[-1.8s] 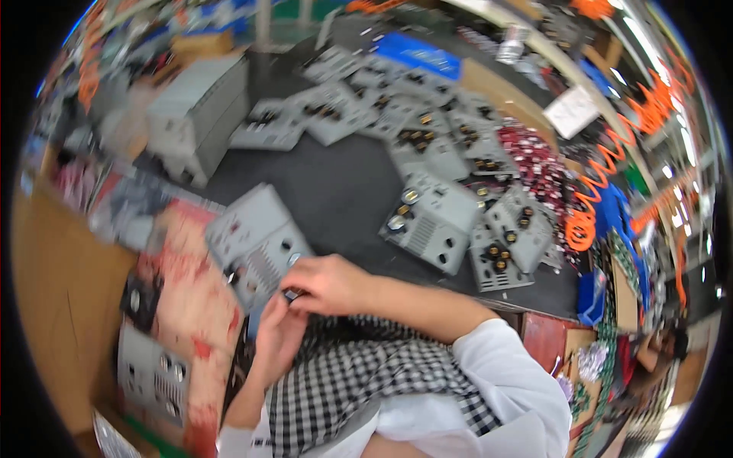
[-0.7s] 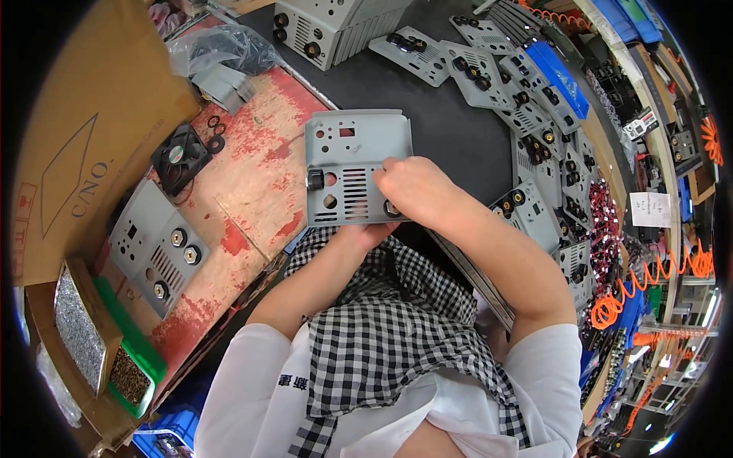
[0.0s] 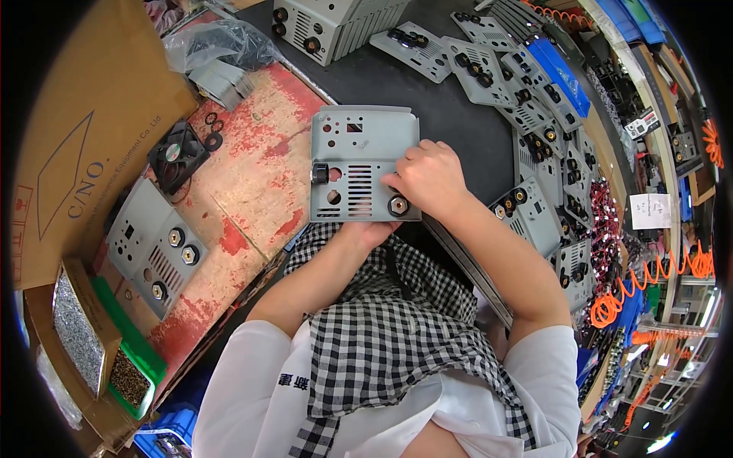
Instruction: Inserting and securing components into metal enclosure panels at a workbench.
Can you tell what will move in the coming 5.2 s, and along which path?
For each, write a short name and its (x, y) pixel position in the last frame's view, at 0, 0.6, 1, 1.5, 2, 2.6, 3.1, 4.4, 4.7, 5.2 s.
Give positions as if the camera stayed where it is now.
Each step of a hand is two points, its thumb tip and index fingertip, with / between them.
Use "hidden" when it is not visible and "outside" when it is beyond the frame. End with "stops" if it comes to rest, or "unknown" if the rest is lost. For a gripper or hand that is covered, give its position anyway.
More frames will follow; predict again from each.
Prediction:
grey metal enclosure panel: (364, 164) (364, 160) (366, 158) (366, 158) (366, 158) (366, 158) (366, 158) (357, 165) (358, 166) (395, 183)
black and brass socket connector: hidden (395, 177) (400, 178) (400, 178) (400, 178) (400, 178) (400, 178) hidden hidden (431, 205)
black and brass socket connector: (320, 173) (319, 172) (329, 178) (417, 238) (409, 222) (405, 223) (383, 232) (342, 212) (346, 213) (367, 232)
left hand: (378, 175)/(394, 172) (377, 171)/(396, 170) (390, 227)/(397, 228) (416, 252)/(406, 243) (398, 228)/(405, 221) (392, 224)/(402, 221) (367, 223)/(383, 223) (330, 217)/(343, 209) (332, 226)/(347, 208) (364, 257)/(372, 235)
right hand: (402, 185)/(407, 176) (390, 177)/(392, 165) (336, 194)/(327, 166) (417, 249)/(410, 210) (414, 229)/(417, 213) (410, 230)/(415, 215) (393, 239)/(391, 224) (368, 213)/(360, 192) (372, 216)/(362, 197) (374, 246)/(370, 227)

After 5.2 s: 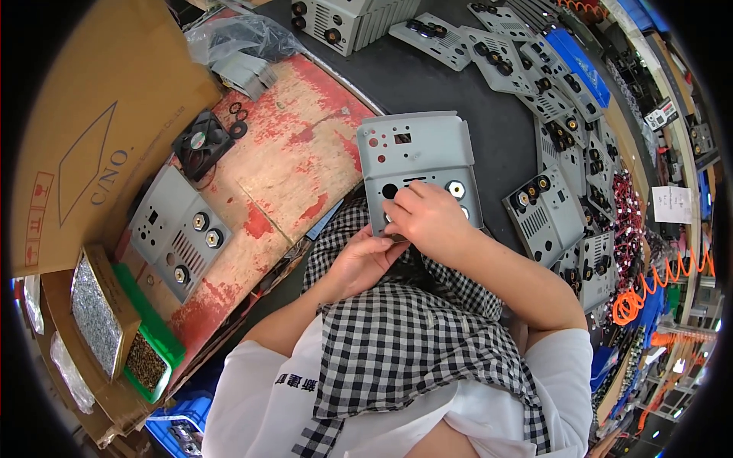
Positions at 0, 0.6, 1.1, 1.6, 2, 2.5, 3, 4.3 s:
grey metal enclosure panel: (418, 167) (417, 169) (385, 175) (237, 176) (166, 233) (174, 231) stops
grey metal enclosure panel: (543, 215) (543, 215) (543, 215) (543, 215) (543, 215) (543, 215) (543, 215) (394, 140)
black and brass socket connector: (455, 190) (442, 190) (429, 189) (288, 170) (196, 222) (196, 218) hidden (193, 220)
black and brass socket connector: (391, 216) (390, 218) (364, 223) (232, 236) (173, 279) (176, 275) hidden (175, 277)
black and brass socket connector: (531, 190) (531, 190) (531, 190) (531, 190) (531, 190) (531, 190) (531, 190) (359, 155)
black and brass socket connector: (522, 198) (522, 198) (522, 198) (522, 198) (522, 198) (522, 198) (522, 198) (350, 171)
black and brass socket connector: (543, 183) (543, 183) (543, 183) (543, 183) (543, 183) (543, 183) (543, 183) (352, 132)
left hand: (387, 242)/(396, 220) (386, 245)/(395, 222) (364, 246)/(371, 225) (239, 268)/(223, 228) (181, 297)/(158, 273) (176, 283)/(151, 267) (236, 228)/(232, 214) (384, 207)/(392, 197)
right hand: (398, 230)/(394, 212) (388, 213)/(401, 199) (382, 246)/(392, 236) (332, 231)/(328, 208) (237, 242)/(234, 234) (240, 238)/(224, 225) (434, 239)/(440, 222) (367, 166)/(355, 149)

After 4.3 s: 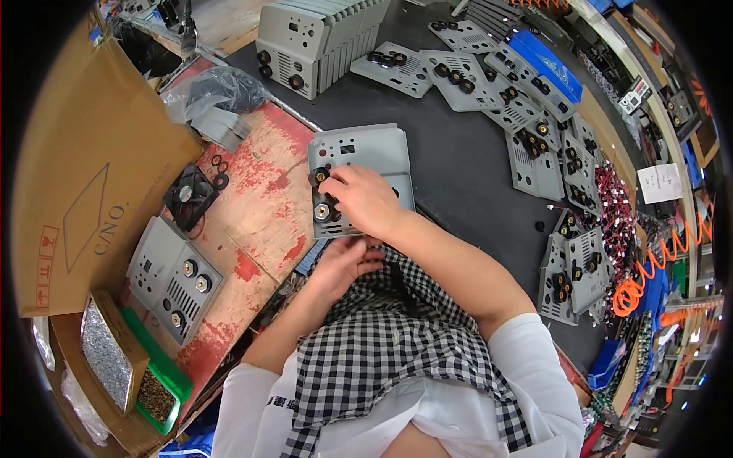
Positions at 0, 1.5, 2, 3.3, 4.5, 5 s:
black and brass socket connector: (331, 196) (407, 251) (394, 216) hidden (394, 214) (394, 214)
black and brass socket connector: (324, 212) (321, 214) (323, 211) (326, 214) (329, 218) (425, 233)
left hand: (359, 241)/(368, 231) (395, 254)/(405, 250) (379, 228)/(385, 223) (380, 230)/(393, 223) (397, 269)/(399, 259) (426, 248)/(422, 233)
right hand: (340, 205)/(326, 191) (417, 264)/(413, 235) (403, 227)/(399, 204) (401, 229)/(398, 218) (337, 228)/(327, 212) (445, 230)/(429, 227)

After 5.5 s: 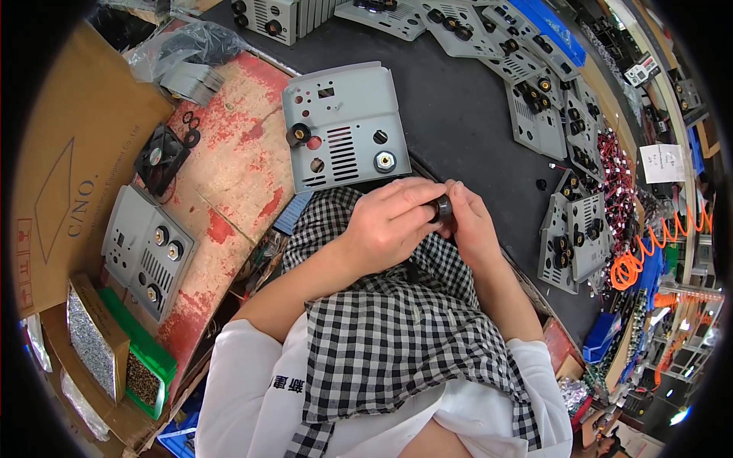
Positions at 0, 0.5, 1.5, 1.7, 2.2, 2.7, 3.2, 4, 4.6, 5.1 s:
black and brass socket connector: (441, 208) (419, 185) (375, 191) (371, 207) (370, 201) (370, 207) (373, 182) (376, 149) stops
left hand: (434, 221)/(432, 208) (419, 200)/(414, 192) (363, 192)/(365, 197) (361, 208)/(360, 210) (361, 205)/(367, 202) (362, 214)/(360, 217) (357, 149)/(372, 145) (362, 143)/(382, 139) stops
right hand: (453, 183)/(438, 205) (430, 178)/(430, 186) (379, 207)/(379, 184) (374, 220)/(373, 198) (376, 217)/(376, 192) (385, 213)/(387, 191) (391, 181)/(389, 159) (389, 160)/(388, 148) (378, 154)/(393, 139) (391, 155)/(382, 145)

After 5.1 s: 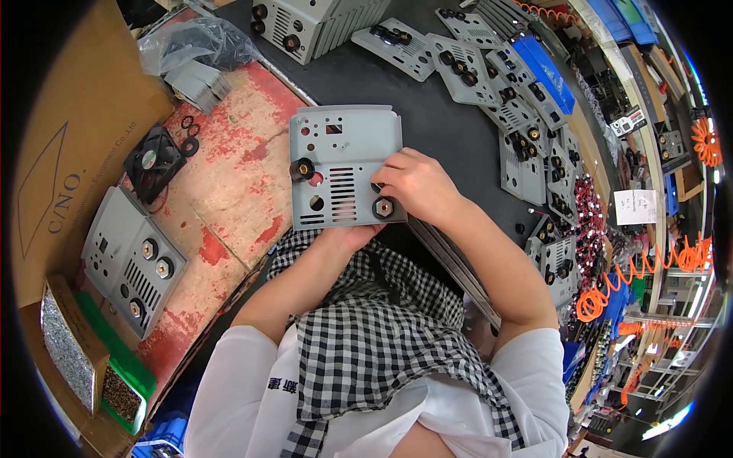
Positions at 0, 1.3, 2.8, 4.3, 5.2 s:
grey metal enclosure panel: (347, 166) (346, 163) (350, 168) (346, 171) (402, 193)
black and brass socket connector: (384, 207) hidden (384, 209) hidden (439, 236)
black and brass socket connector: (378, 184) hidden (383, 184) hidden (434, 215)
black and brass socket connector: (302, 169) (301, 169) (400, 243) (327, 216) hidden
left hand: (363, 176)/(378, 173) (360, 179)/(382, 177) (381, 239)/(386, 236) (305, 221)/(329, 210) (364, 262)/(372, 235)
right hand: (389, 192)/(383, 182) (341, 182)/(341, 160) (405, 246)/(405, 212) (355, 217)/(350, 196) (377, 250)/(368, 234)

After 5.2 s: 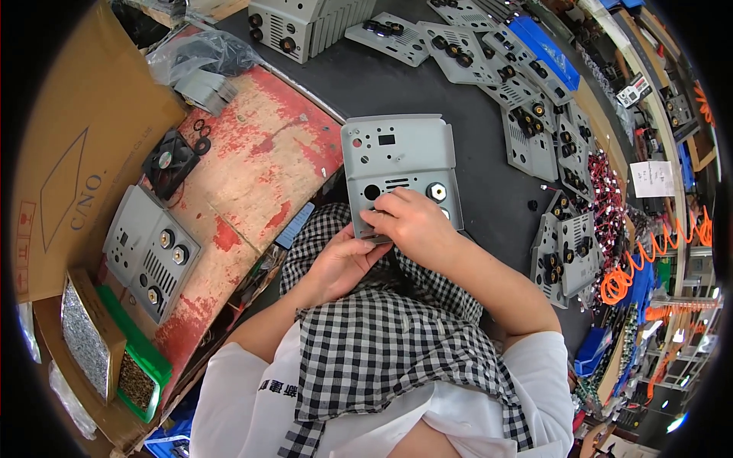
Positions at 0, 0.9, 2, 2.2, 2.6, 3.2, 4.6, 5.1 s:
grey metal enclosure panel: (402, 172) (393, 166) (124, 251) (139, 251) (146, 256) stops
grey metal enclosure panel: (457, 54) (457, 54) (457, 54) (457, 54) (457, 54) (462, 54) (491, 200) (489, 206)
grey metal enclosure panel: (388, 38) (388, 38) (388, 38) (388, 38) (388, 38) (388, 38) (382, 78) (388, 123)
black and brass socket connector: (443, 213) hidden (171, 250) (177, 254) stops
black and brass socket connector: (436, 191) hidden (155, 229) (165, 234) (160, 240) stops
black and brass socket connector: hidden (372, 210) (132, 301) (145, 296) (148, 303) stops
left hand: (371, 244)/(379, 218) (370, 239)/(377, 214) (146, 316)/(129, 292) (156, 314)/(137, 294) (133, 313)/(110, 311) (296, 183)/(297, 168) (402, 120)/(393, 104) (350, 170)/(350, 159)
right hand: (383, 231)/(373, 215) (386, 196)/(389, 182) (201, 248)/(201, 244) (203, 255)/(201, 251) (250, 202)/(232, 182) (410, 94)/(412, 79) (450, 232)/(459, 220) (473, 173)/(484, 165)

